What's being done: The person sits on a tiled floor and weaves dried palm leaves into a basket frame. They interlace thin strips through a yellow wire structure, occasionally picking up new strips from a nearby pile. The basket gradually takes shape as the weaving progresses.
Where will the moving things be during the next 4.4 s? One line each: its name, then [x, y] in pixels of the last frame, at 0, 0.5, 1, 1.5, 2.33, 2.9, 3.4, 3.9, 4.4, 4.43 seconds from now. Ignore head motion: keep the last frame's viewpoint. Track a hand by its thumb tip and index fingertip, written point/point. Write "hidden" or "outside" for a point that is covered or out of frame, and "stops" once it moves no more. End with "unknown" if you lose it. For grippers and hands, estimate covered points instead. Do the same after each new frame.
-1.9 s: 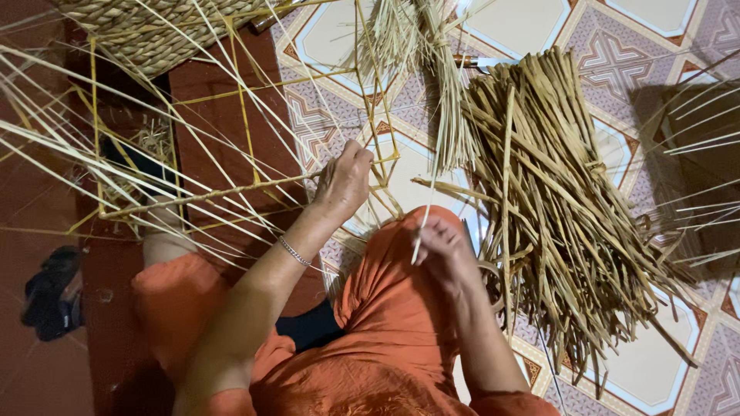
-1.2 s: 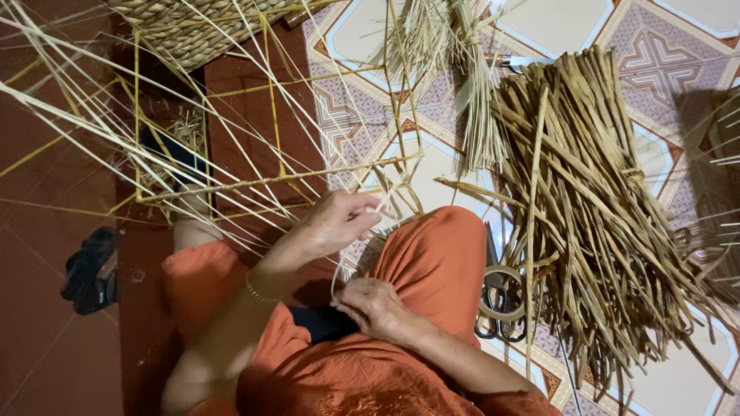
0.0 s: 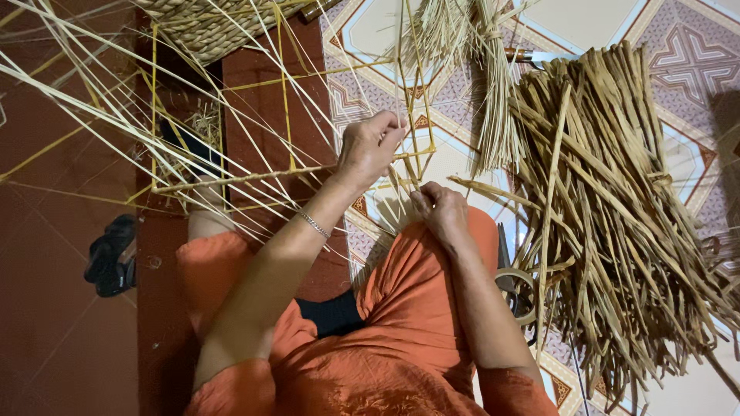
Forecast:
brown dried weaving strand: [413, 179] [428, 185] [442, 150] [423, 105] [412, 137] [418, 168] [410, 166] [408, 169] [415, 172] [414, 172]
left hand: [403, 130]/[403, 127] [402, 138]/[402, 139] [404, 152]/[404, 142] [405, 152]/[412, 150] [402, 153]/[405, 151] [401, 151]/[404, 147] [400, 153]/[401, 146] [403, 135]/[410, 134] [399, 156]/[409, 142] [398, 159]/[409, 142]
right hand: [413, 193]/[421, 192] [437, 200]/[437, 204] [462, 93]/[443, 107] [419, 49]/[393, 78] [407, 177]/[411, 173] [409, 176]/[418, 171] [407, 172]/[402, 171] [402, 171]/[403, 174] [415, 185]/[417, 188] [416, 183]/[416, 186]

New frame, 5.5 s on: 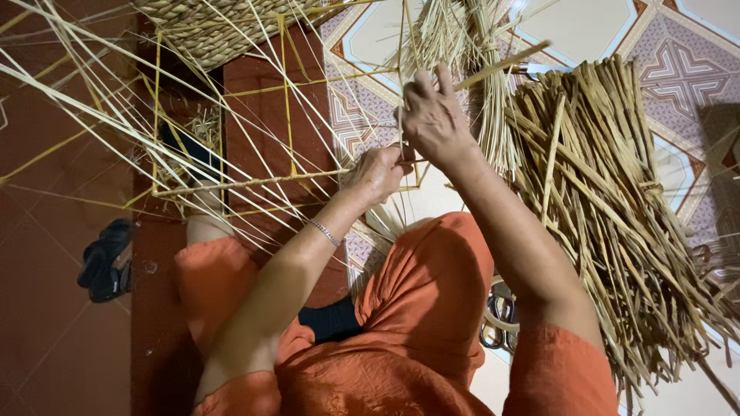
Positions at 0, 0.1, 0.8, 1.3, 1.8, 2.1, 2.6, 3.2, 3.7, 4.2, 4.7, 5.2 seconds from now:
thin pale strip: hidden hidden hidden hidden hidden hidden hidden hidden hidden [484, 156] [464, 222] [393, 261]
brown dried weaving strand: [474, 79] [468, 81] [419, 177] [436, 181] [505, 113] [504, 79] [424, 194] [423, 177] [430, 184] stops
left hand: [397, 167]/[400, 170] [397, 171]/[405, 173] [412, 174]/[409, 176] [409, 178]/[406, 161] [408, 173]/[408, 136] [403, 171]/[409, 149] [412, 174]/[416, 172] [407, 168]/[409, 163] [403, 169]/[418, 160] [404, 167]/[417, 163] [417, 177]/[420, 163] [418, 219]/[419, 206]
right hand: [411, 115]/[418, 115] [408, 111]/[405, 108] [410, 185]/[415, 173] [450, 188]/[450, 192] [442, 122]/[439, 121] [414, 133]/[410, 116] [429, 184]/[435, 176] [413, 175]/[428, 181] [479, 167]/[485, 169] [488, 168]/[488, 175] [450, 265]/[448, 267] [364, 317]/[369, 311]

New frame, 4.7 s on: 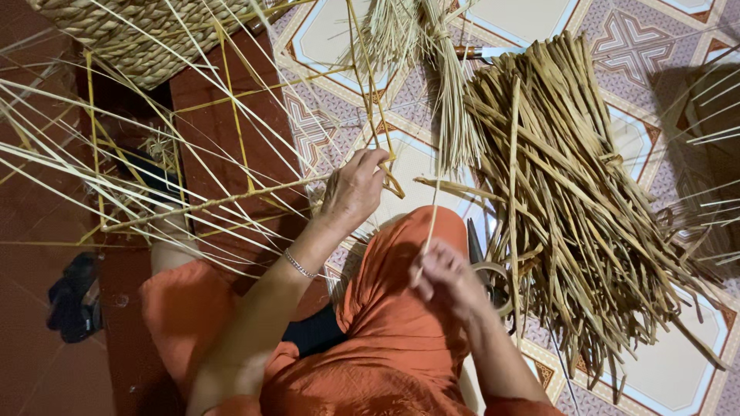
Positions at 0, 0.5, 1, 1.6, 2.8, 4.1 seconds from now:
thin pale strip: [434, 214] [367, 260] [319, 263] [176, 151] [366, 99] [346, 102]
brown dried weaving strand: [393, 183] [393, 183] [393, 183] [392, 180] [391, 179] [384, 117]
left hand: [382, 172]/[383, 158] [388, 215]/[389, 201] [313, 277]/[314, 261] [266, 144]/[269, 136] [382, 133]/[379, 145] [382, 156]/[382, 148]
right hand: [424, 258]/[422, 261] [343, 321]/[347, 314] [395, 191]/[408, 168] [402, 194]/[404, 194] [398, 193]/[398, 195] [427, 76]/[405, 99]

